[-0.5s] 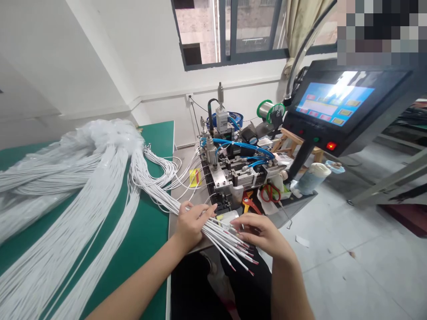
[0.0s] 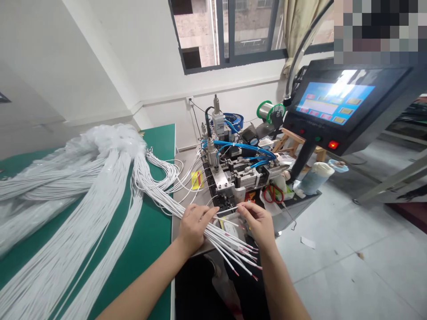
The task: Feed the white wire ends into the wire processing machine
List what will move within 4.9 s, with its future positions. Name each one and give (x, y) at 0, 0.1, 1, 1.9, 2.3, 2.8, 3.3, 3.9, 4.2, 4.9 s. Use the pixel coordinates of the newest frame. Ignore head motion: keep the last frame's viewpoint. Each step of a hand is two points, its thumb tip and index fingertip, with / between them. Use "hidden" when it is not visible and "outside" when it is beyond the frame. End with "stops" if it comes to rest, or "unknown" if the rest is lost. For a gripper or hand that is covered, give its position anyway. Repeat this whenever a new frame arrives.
single white wire: hidden hidden hidden hidden (229, 229) (229, 214) (226, 212) (228, 209) stops
right hand: (239, 207)/(237, 208) (239, 205)/(236, 206) (237, 203)/(236, 206) (243, 203)/(245, 212) (240, 225)/(240, 225) (242, 215)/(241, 216) (238, 209)/(236, 211) (238, 207)/(236, 208) (237, 203)/(235, 207) (238, 202)/(240, 212)

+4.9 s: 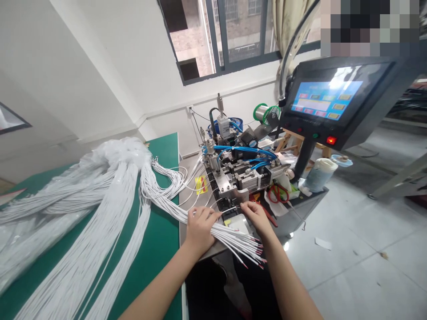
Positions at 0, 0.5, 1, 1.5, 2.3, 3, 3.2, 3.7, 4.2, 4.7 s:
single white wire: hidden hidden (235, 227) (233, 217) (231, 210) (229, 210) hidden hidden hidden hidden
right hand: (242, 204)/(245, 213) (254, 216)/(254, 223) (245, 222)/(246, 227) (245, 212)/(246, 216) (240, 204)/(241, 209) (237, 204)/(241, 211) (243, 204)/(246, 212) (237, 212)/(236, 216) (235, 207)/(234, 213) (237, 203)/(242, 211)

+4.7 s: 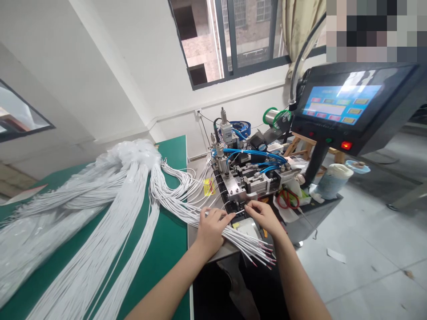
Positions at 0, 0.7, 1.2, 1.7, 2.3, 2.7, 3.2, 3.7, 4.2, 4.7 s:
single white wire: hidden hidden hidden (240, 228) (241, 219) (242, 220) (241, 218) (240, 211) (238, 212) (237, 214)
left hand: (219, 226)/(235, 215) (219, 227)/(233, 216) (224, 220)/(229, 213) (226, 224)/(233, 215) (228, 227)/(233, 222) (226, 224)/(235, 217) stops
right hand: (246, 207)/(250, 215) (246, 209)/(249, 215) (252, 207)/(256, 217) (253, 232)/(245, 224) (254, 214)/(252, 214) (254, 215)/(250, 218) (251, 212)/(246, 214) (250, 209)/(250, 213) (246, 208)/(250, 214) (249, 208)/(254, 216)

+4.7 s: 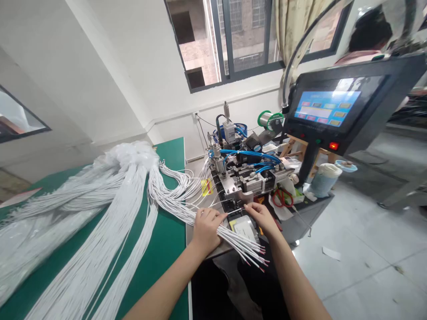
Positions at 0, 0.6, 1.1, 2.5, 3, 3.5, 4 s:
single white wire: hidden (237, 222) (236, 214) (235, 211) (235, 212) hidden hidden
right hand: (245, 206)/(250, 214) (250, 231)/(244, 223) (246, 208)/(244, 208) (243, 205)/(246, 212) (242, 206)/(248, 213) (255, 207)/(256, 216) (247, 242)/(238, 241)

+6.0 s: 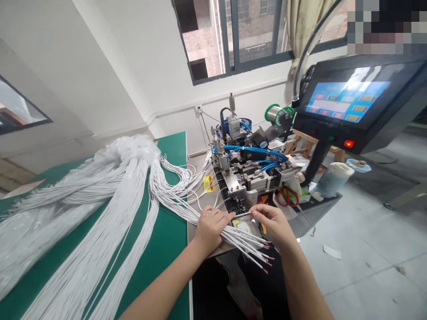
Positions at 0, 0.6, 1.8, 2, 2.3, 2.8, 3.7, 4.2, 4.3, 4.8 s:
single white wire: hidden hidden hidden (245, 233) (248, 220) (245, 218) (239, 214) (238, 210) stops
right hand: (252, 211)/(250, 214) (247, 205)/(249, 211) (263, 242)/(262, 245) (263, 240)/(265, 245) (262, 219)/(262, 222) (259, 214)/(256, 215) (252, 208)/(247, 208) (249, 208)/(248, 210) (249, 207)/(248, 210) (245, 204)/(249, 212)

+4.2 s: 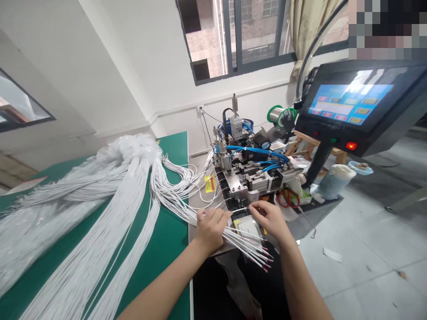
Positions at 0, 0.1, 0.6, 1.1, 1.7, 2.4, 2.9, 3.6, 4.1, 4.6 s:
single white wire: hidden hidden hidden hidden (248, 226) (242, 215) (241, 210) (238, 210) hidden hidden
right hand: (250, 208)/(249, 210) (250, 207)/(249, 210) (246, 204)/(250, 212) (264, 216)/(265, 225) (264, 230)/(266, 237) (254, 208)/(249, 209) (250, 206)/(250, 210) (247, 205)/(251, 213) (259, 210)/(260, 218) (251, 247)/(246, 237)

